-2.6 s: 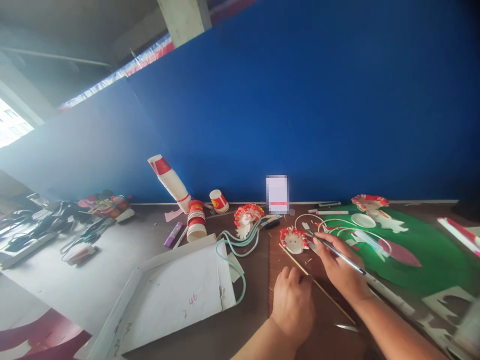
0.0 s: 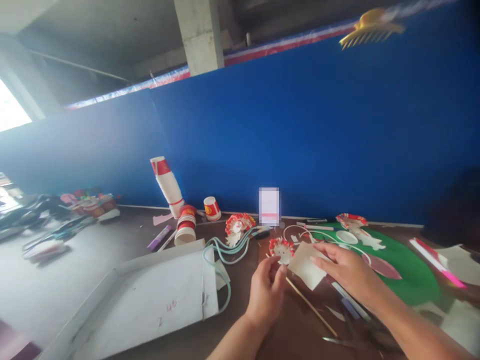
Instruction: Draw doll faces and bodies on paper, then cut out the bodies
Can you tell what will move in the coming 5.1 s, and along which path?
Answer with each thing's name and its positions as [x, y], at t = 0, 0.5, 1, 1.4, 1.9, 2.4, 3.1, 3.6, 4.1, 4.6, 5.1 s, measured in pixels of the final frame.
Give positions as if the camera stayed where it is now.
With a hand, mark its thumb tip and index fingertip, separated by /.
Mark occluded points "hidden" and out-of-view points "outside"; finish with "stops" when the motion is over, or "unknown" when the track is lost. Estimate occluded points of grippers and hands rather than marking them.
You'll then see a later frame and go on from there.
small rectangular paper piece: [308, 265] [297, 278] [292, 297] [289, 287] [288, 292] stops
paper doll body cutout: hidden [324, 258] [324, 258] [324, 258] [324, 258] [324, 258] [330, 256] [336, 253] [315, 251] [308, 252] [309, 252]
left hand: [282, 265]/[281, 259] [288, 267]/[282, 277] [288, 278]/[278, 278] [288, 278]/[282, 283] [280, 283]/[283, 285] [280, 286]/[282, 291] stops
right hand: [311, 254]/[303, 247] [301, 264]/[294, 262] [297, 310]/[296, 304] [290, 287]/[298, 295] [327, 258]/[324, 256] [335, 270]/[326, 250] [340, 265]/[332, 251] [346, 256]/[336, 247] [320, 263]/[323, 248] [312, 266]/[311, 252] [312, 269]/[315, 250]

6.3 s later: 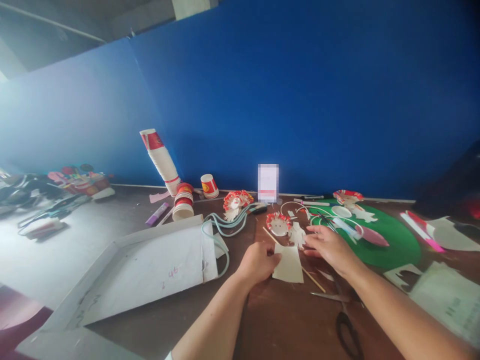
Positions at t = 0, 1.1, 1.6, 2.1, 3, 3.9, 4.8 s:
paper doll body cutout: [297, 235] [303, 232] [304, 233] [304, 232] [318, 223] [319, 220] [317, 216]
white marker with green end: [337, 261] [337, 261] [337, 261] [337, 261] [337, 261] [342, 258] [329, 227]
right hand: [300, 236]/[304, 228] [310, 235]/[309, 226] [311, 235]/[309, 226] [311, 236]/[309, 226] [326, 226]/[325, 217] [331, 246]/[328, 242] [313, 215]/[321, 211]

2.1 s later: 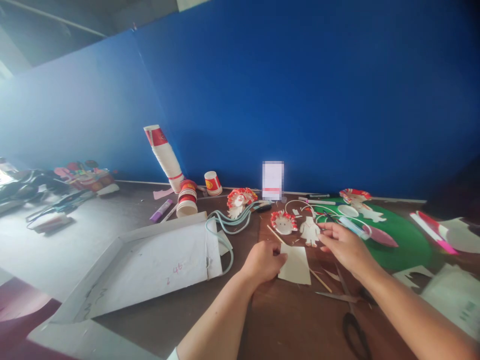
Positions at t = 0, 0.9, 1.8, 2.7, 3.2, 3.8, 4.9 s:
paper doll body cutout: [310, 231] [324, 222] [325, 219] [322, 215] [337, 217] [301, 253] [286, 265]
white marker with green end: hidden [348, 259] [349, 259] [336, 227] [354, 216] [340, 259] [313, 262]
left hand: [284, 256]/[286, 263] [283, 259]/[282, 265] [283, 258]/[284, 265] [283, 259]/[283, 265] [286, 265]/[285, 267] [274, 244]/[274, 238] [278, 249]/[275, 255]
right hand: [317, 235]/[315, 225] [333, 225]/[331, 217] [338, 246]/[334, 242] [318, 214]/[327, 210] [334, 207]/[339, 211] [304, 243]/[308, 245] [301, 267]/[304, 268]

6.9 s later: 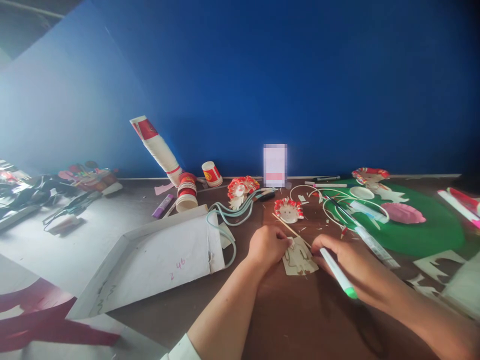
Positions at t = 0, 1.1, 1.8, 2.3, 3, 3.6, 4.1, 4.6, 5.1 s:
white marker with green end: [336, 270] [330, 275] [336, 314] [347, 293] [354, 292] [348, 299] [359, 275] [351, 267] [354, 257]
left hand: [290, 242]/[288, 245] [291, 244]/[288, 243] [287, 240]/[291, 244] [288, 259]/[290, 263] [297, 265]/[291, 265] [298, 268]/[292, 266] [304, 284]/[297, 277] [295, 271]/[295, 258] [305, 272]/[301, 257]
right hand: [320, 256]/[316, 260] [319, 256]/[310, 256] [317, 277]/[309, 288] [315, 269]/[304, 269] [322, 265]/[299, 252] [321, 276]/[293, 259] [320, 249]/[318, 245] [318, 247]/[316, 244] [321, 239]/[321, 238]

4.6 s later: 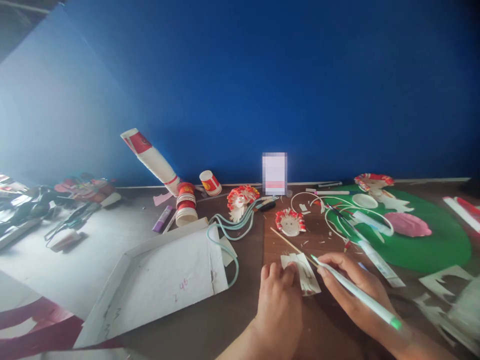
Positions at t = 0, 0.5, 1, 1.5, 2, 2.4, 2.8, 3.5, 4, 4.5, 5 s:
white marker with green end: [355, 291] [358, 280] [338, 263] [335, 263] [331, 264] [329, 265] [329, 264] [327, 263] [328, 263] [330, 260] [332, 258]
left hand: [298, 290]/[298, 273] [308, 291]/[304, 273] [309, 292]/[306, 274] [312, 289]/[309, 272] [309, 289]/[304, 267] [310, 288]/[304, 267] [311, 290]/[305, 269] [308, 286]/[302, 265] stops
right hand: [321, 269]/[320, 263] [324, 260]/[324, 256] [314, 259]/[310, 258] [311, 256]/[313, 257] [306, 258]/[308, 260] [304, 259]/[307, 261] [304, 259]/[307, 260] [303, 259]/[307, 261] [304, 260]/[308, 261] [305, 260]/[311, 265] [310, 260]/[315, 266]

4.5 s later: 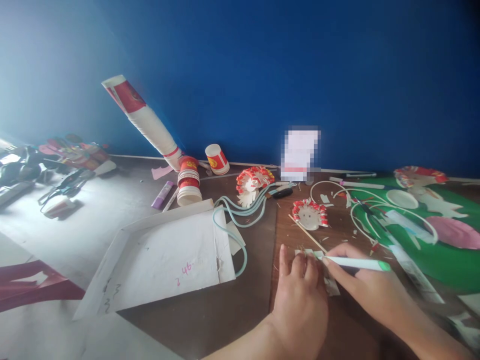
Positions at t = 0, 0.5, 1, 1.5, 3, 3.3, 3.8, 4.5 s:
paper doll body cutout: [318, 267] [320, 269] [322, 269] [321, 271] [321, 273] [322, 272] [327, 273] [327, 275]
white marker with green end: [355, 263] [359, 260] [362, 267] [366, 278] [373, 295] stops
left hand: [324, 287]/[319, 262] [323, 288]/[318, 265] [321, 288]/[319, 266] [322, 290]/[319, 265] [323, 290]/[319, 262] [325, 283]/[319, 278] [322, 275]/[320, 281] [324, 274]/[319, 281]
right hand: [325, 258]/[329, 263] [330, 258]/[334, 265] [335, 264]/[337, 270] [339, 275]/[342, 280] [342, 287]/[347, 292] [339, 286]/[346, 292] [339, 285]/[347, 293] [339, 288]/[348, 296]

